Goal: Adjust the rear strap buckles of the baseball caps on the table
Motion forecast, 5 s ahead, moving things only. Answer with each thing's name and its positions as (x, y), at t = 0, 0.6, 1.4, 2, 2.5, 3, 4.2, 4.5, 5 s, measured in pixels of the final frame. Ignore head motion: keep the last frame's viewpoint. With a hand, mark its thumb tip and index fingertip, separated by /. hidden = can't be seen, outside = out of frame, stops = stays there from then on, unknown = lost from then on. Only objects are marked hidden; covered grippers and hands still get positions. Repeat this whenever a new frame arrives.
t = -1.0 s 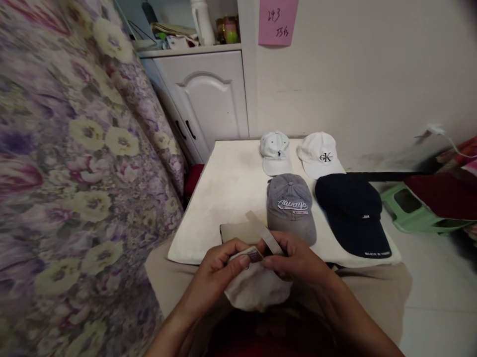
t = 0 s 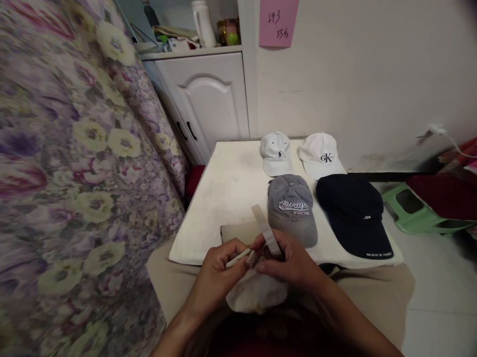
left hand: (253, 256)/(247, 267) (252, 251)/(248, 266) (251, 254)/(248, 264) (236, 265)/(240, 268) (237, 270)/(241, 273) (237, 266)/(240, 271) (249, 262)/(250, 270) stops
right hand: (255, 272)/(253, 252) (255, 261)/(252, 250) (263, 246)/(256, 244) (278, 234)/(270, 246) (253, 269)/(250, 276) (253, 271)/(253, 279) (261, 260)/(256, 268) (262, 260)/(260, 269) (263, 261)/(263, 270)

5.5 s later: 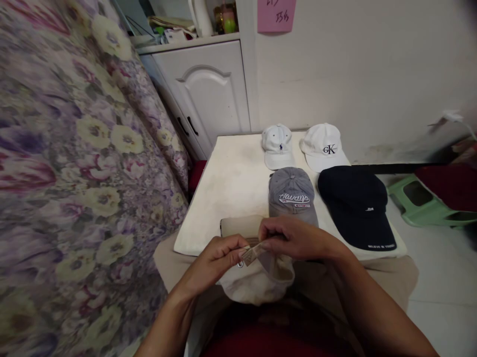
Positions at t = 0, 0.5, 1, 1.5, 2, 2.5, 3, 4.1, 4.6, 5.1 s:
left hand: (248, 251)/(247, 261) (251, 252)/(243, 265) (252, 248)/(243, 266) (254, 254)/(247, 269) (255, 255)/(246, 269) (257, 253)/(254, 272) unknown
right hand: (262, 248)/(265, 249) (262, 253)/(266, 256) (262, 256)/(268, 260) (264, 254)/(272, 263) (259, 259)/(267, 267) (255, 265)/(262, 265) (258, 262)/(267, 266) (257, 269)/(262, 264) (257, 271)/(259, 267) (258, 266)/(261, 264)

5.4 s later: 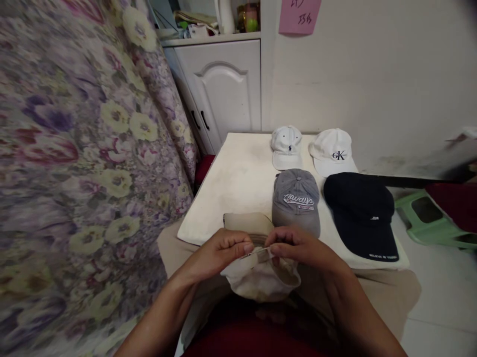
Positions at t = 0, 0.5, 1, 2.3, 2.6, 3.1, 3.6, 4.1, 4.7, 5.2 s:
beige baseball cap: (259, 266) (261, 266) (267, 258) (266, 250) stops
left hand: (256, 244)/(240, 260) (259, 239)/(248, 254) (264, 254)/(265, 224) (263, 238)/(263, 224) (267, 239)/(263, 224) (268, 242)/(269, 226) (267, 242)/(270, 226) (267, 239)/(267, 229) (264, 238)/(265, 227) (264, 237)/(264, 226)
right hand: (268, 250)/(267, 254) (269, 256)/(264, 250) (274, 234)/(273, 236) (267, 234)/(266, 228) (268, 238)/(266, 228) (270, 233)/(276, 236) (271, 232)/(277, 235) (269, 234)/(273, 239) (272, 232)/(274, 234) (269, 237)/(271, 236)

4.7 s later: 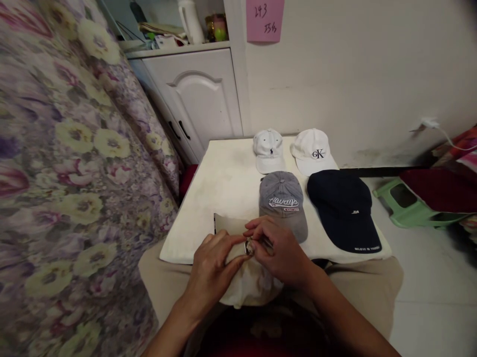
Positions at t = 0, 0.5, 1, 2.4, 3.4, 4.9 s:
left hand: (247, 252)/(247, 241) (246, 252)/(246, 240) (247, 251)/(248, 241) (248, 253)/(249, 241) (249, 254)/(249, 242) (254, 262)/(251, 246)

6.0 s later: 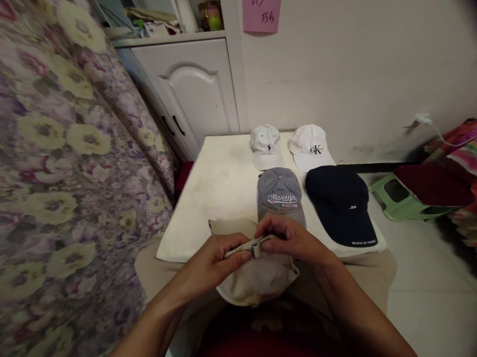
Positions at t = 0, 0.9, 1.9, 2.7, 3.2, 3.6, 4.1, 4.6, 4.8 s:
left hand: (253, 253)/(252, 261) (251, 242)/(248, 258) (251, 238)/(242, 255) (252, 241)/(243, 257) (253, 239)/(243, 255) (256, 243)/(247, 260) (253, 242)/(244, 259) stops

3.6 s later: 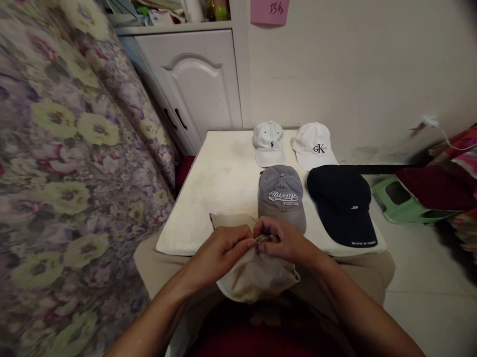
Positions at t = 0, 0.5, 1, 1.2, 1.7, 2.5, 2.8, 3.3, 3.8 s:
beige baseball cap: (254, 263) (254, 263) (253, 263) (252, 262) (251, 263) (249, 262) (246, 266) (242, 271) (238, 268)
left hand: (256, 239)/(247, 255) (253, 238)/(243, 254) (253, 237)/(243, 254) (252, 236)/(242, 253) (248, 238)/(240, 255) (244, 239)/(240, 253) (244, 247)/(235, 263) (242, 255)/(240, 266) (235, 243)/(224, 257)
right hand: (257, 252)/(257, 241) (257, 250)/(258, 241) (257, 253)/(256, 244) (256, 252)/(255, 244) (253, 254)/(255, 244) (252, 251)/(250, 239) (245, 246)/(247, 246) (241, 250)/(248, 253) (244, 237)/(254, 245)

